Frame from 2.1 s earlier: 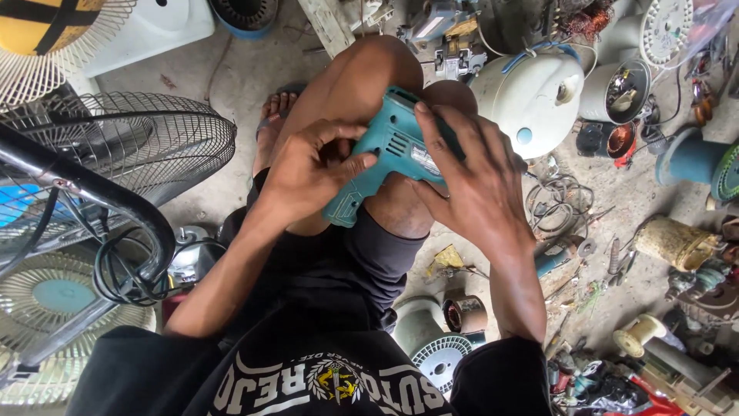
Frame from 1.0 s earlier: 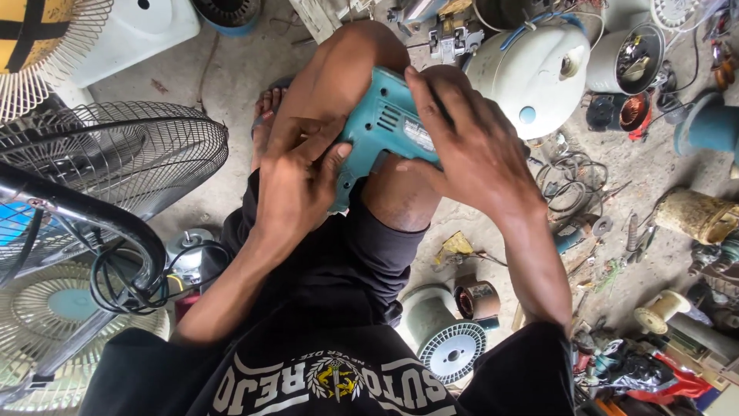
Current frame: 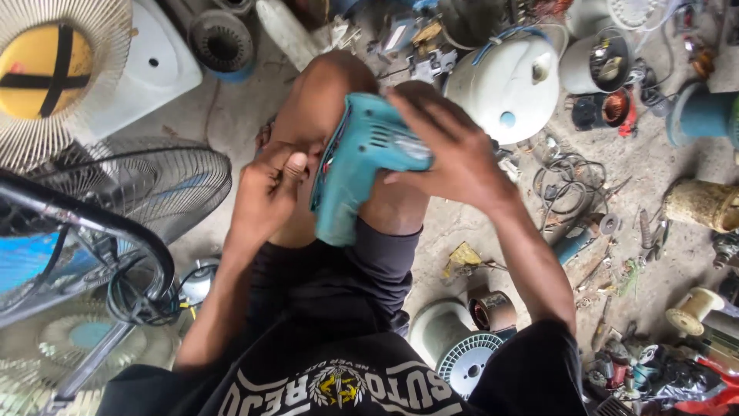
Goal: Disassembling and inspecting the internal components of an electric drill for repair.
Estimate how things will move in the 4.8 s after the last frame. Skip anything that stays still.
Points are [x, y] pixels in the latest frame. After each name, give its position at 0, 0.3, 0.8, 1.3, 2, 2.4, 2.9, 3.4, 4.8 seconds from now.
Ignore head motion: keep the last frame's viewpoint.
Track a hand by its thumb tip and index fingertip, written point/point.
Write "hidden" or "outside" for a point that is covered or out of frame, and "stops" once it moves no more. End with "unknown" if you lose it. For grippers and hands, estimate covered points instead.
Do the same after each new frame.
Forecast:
teal electric drill body: [369, 148] [364, 131] [372, 134] [380, 131] [377, 134] [386, 128] [359, 132] [359, 122] [367, 125]
teal drill housing half cover: [364, 150] [577, 75] [539, 221] [446, 215] hidden hidden hidden hidden hidden
left hand: [310, 148]/[317, 151] [321, 174]/[315, 142] [328, 155]/[326, 146] [331, 153]/[333, 143] [327, 158]/[331, 138] [327, 139]/[336, 130] [321, 144]/[306, 133] [325, 134]/[319, 111] [347, 171]/[331, 142]
right hand: [387, 172]/[401, 98] [520, 132]/[533, 68] [513, 227]/[491, 185] [436, 222]/[441, 216] [427, 197]/[433, 199] [440, 184]/[449, 175] [337, 128]/[343, 131] [342, 114]/[332, 116] [348, 134]/[350, 94]

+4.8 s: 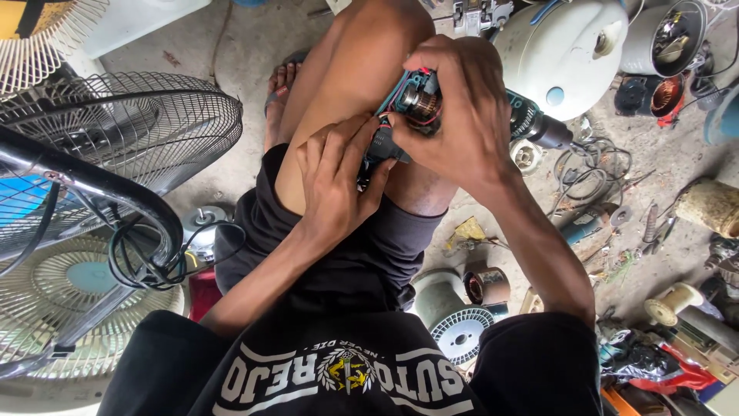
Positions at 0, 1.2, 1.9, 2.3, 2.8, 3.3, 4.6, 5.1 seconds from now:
teal electric drill body: [425, 110] [428, 133] [431, 132] [427, 128] [425, 128] [429, 116] [422, 92] [406, 84]
left hand: [390, 160]/[378, 123] [388, 163]/[392, 122] [383, 153]/[378, 139] [370, 139]/[377, 149] [373, 156]/[372, 150] [375, 137]/[376, 136] [380, 142]/[386, 128] [378, 114]/[366, 110]
right hand: [398, 115]/[414, 70] [403, 156]/[399, 147] [410, 177]/[411, 172] [403, 157]/[411, 158] [398, 150]/[393, 141] [403, 144]/[413, 133] [405, 95]/[401, 80] [391, 90]/[382, 85]

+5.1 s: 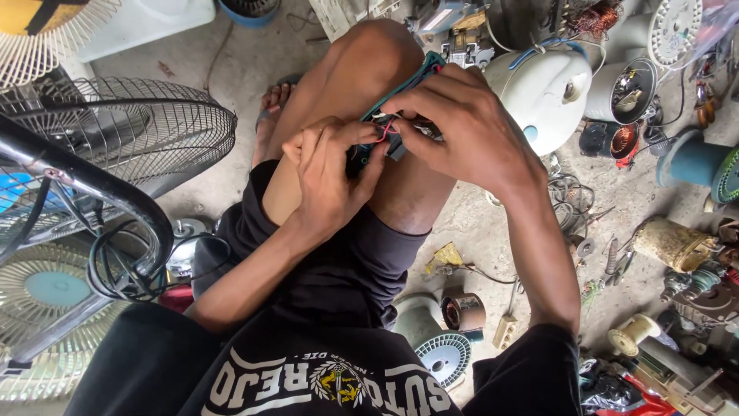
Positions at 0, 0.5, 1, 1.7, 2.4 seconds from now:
teal electric drill body: [410, 113] [413, 114] [419, 116] [416, 114] [425, 114]
left hand: [381, 138]/[372, 133] [381, 129]/[371, 118] [384, 130]/[388, 113] [388, 128]/[389, 119] [395, 130]/[396, 116]
right hand: [397, 117]/[389, 112] [411, 106]/[402, 104] [418, 118]/[408, 113] [417, 121]/[409, 107] [437, 120]/[418, 106]

